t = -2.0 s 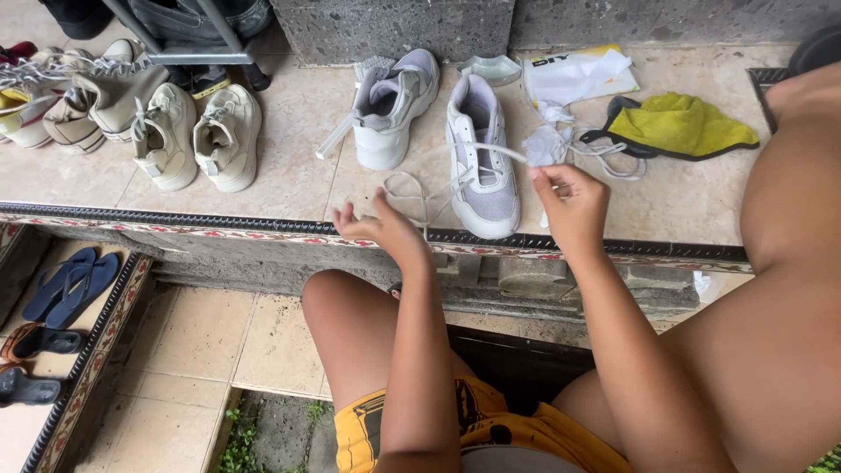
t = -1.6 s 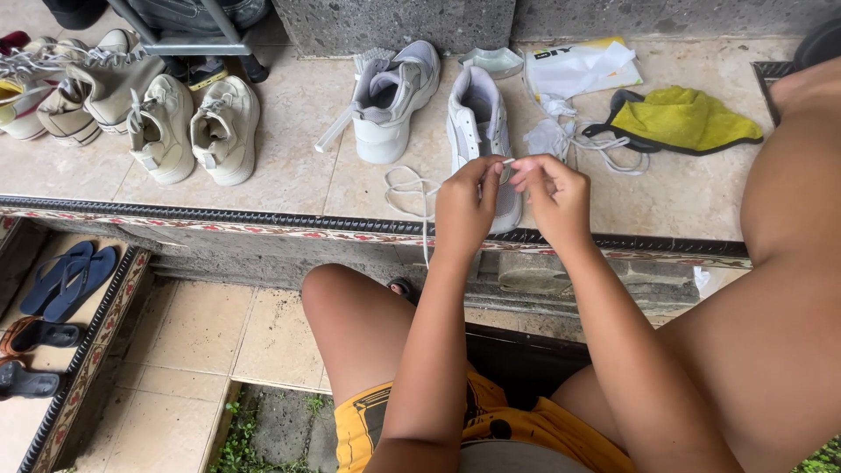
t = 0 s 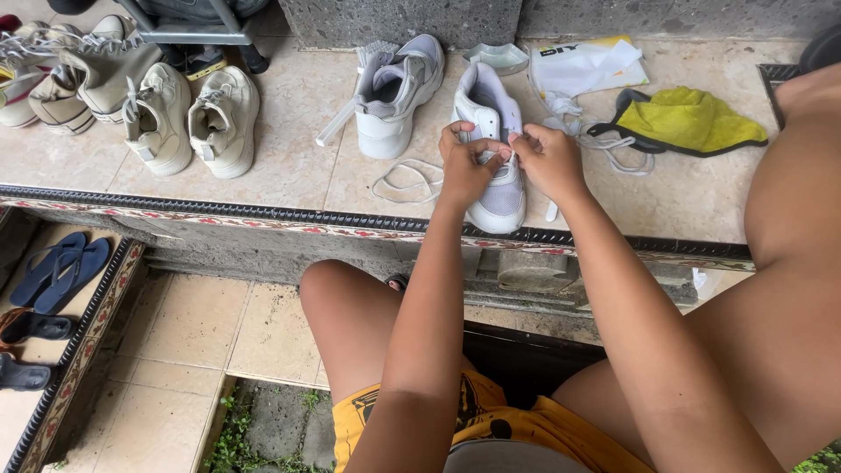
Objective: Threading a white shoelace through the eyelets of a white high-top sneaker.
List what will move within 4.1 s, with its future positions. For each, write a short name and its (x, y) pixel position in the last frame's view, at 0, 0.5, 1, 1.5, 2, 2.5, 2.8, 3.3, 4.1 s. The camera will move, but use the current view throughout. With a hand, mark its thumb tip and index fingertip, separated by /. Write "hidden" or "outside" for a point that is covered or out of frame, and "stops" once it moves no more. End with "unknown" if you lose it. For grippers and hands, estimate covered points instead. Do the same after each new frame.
left hand: (506, 151)/(506, 149) (501, 155)/(508, 150) (495, 176)/(506, 152) (484, 175)/(491, 146) (522, 188)/(461, 141) (515, 191)/(451, 152) (517, 202)/(453, 153) (518, 204)/(440, 156) (518, 203)/(444, 154)
right hand: (515, 139)/(511, 144) (518, 157)/(514, 145) (515, 156)/(513, 152) (555, 158)/(549, 153) (518, 157)/(517, 144) (645, 160)/(644, 149) (585, 157)/(590, 138) (559, 161)/(556, 163) (546, 165)/(544, 146)

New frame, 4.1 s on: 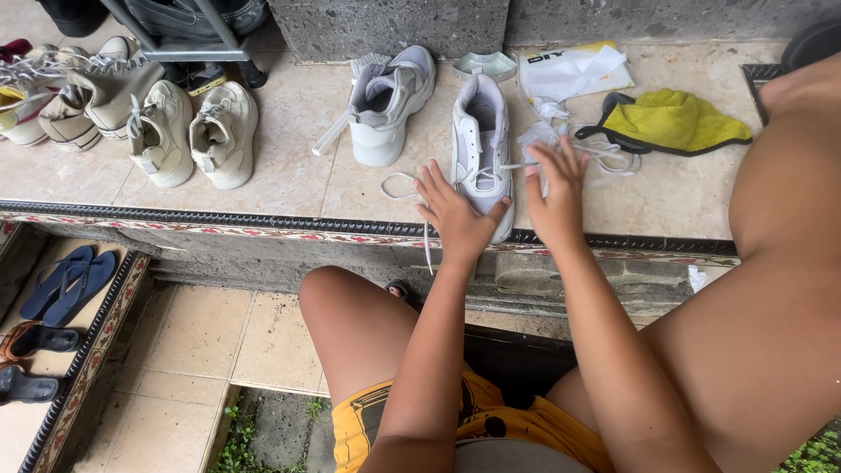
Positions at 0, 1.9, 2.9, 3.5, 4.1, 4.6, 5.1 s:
white shoelace: (490, 171) (502, 170) (493, 181) (489, 181) (485, 178) (473, 176) (471, 182)
left hand: (505, 206)/(433, 161) (503, 199)/(442, 164) (486, 179)/(470, 164) (482, 179)/(468, 165) (483, 177)/(472, 167) (393, 147)/(400, 149) (440, 156)/(422, 135)
right hand: (531, 169)/(528, 150) outside/(828, 135) (502, 179)/(499, 173) (493, 171)/(490, 172) (487, 163)/(480, 163) (489, 168)/(481, 166) (489, 171)/(483, 170)

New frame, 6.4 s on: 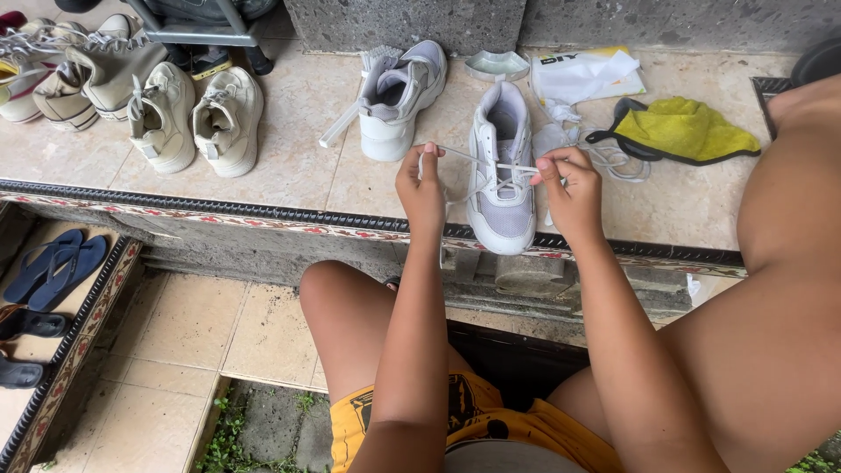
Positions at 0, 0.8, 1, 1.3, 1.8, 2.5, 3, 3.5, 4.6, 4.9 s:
white shoelace: (499, 169) (497, 169) (497, 170) (495, 170) (496, 171) (474, 163) (473, 162) (475, 166) (464, 179) (461, 181)
left hand: (428, 146)/(444, 154) (387, 148)/(403, 154) (376, 146)/(393, 149) (371, 152)/(387, 155) (371, 155)/(386, 158) (357, 122)/(379, 131) (430, 174)/(397, 160) (478, 193)/(478, 190) (397, 188)/(391, 176) (364, 194)/(356, 187)
right hand: (540, 159)/(534, 181) (543, 171)/(542, 160) (536, 168)/(539, 162) (533, 175)/(549, 175) (533, 191)/(537, 177) (509, 201)/(510, 170) (511, 200)/(506, 164) (515, 195)/(516, 162) (515, 195)/(523, 165) (515, 195)/(523, 166)

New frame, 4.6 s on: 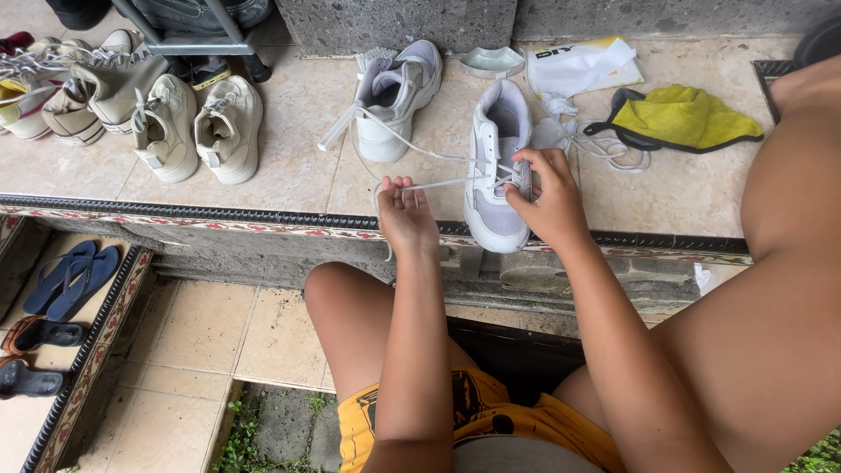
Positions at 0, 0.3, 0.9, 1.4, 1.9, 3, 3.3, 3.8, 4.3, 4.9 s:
white shoelace: (460, 177) (458, 179) (447, 184) (437, 192) (435, 202) (493, 178) (505, 168) (511, 168) stops
left hand: (394, 188)/(387, 177) (361, 196)/(354, 189) (306, 213)/(297, 208) (271, 245)/(265, 243) (231, 285)/(231, 281) (492, 179)/(493, 173) (496, 161)/(500, 156) (502, 161)/(503, 158) (494, 163)/(497, 161) (501, 166)/(502, 162)
right hand: (510, 191)/(517, 161) (510, 191)/(517, 162) (511, 190)/(517, 162) (511, 190)/(518, 161) (511, 191)/(517, 161) (513, 191)/(547, 136) (513, 192)/(548, 139) (515, 193)/(547, 142) (518, 191)/(548, 143) (519, 191)/(538, 147)

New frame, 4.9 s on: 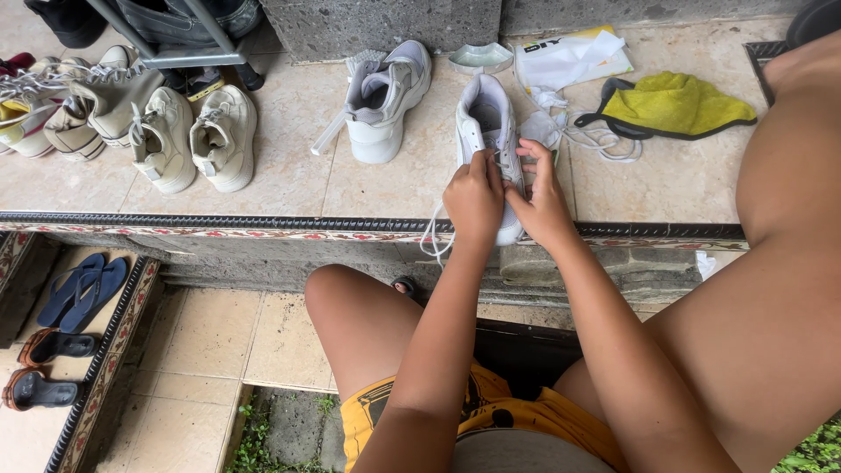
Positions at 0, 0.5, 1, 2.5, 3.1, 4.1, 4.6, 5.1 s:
right hand: (508, 185)/(524, 141) (507, 185)/(518, 148) (509, 188)/(520, 160) (509, 192)/(520, 167) (521, 168)/(517, 152) (527, 152)/(526, 150) (527, 152)/(524, 154) (509, 157)/(514, 154)

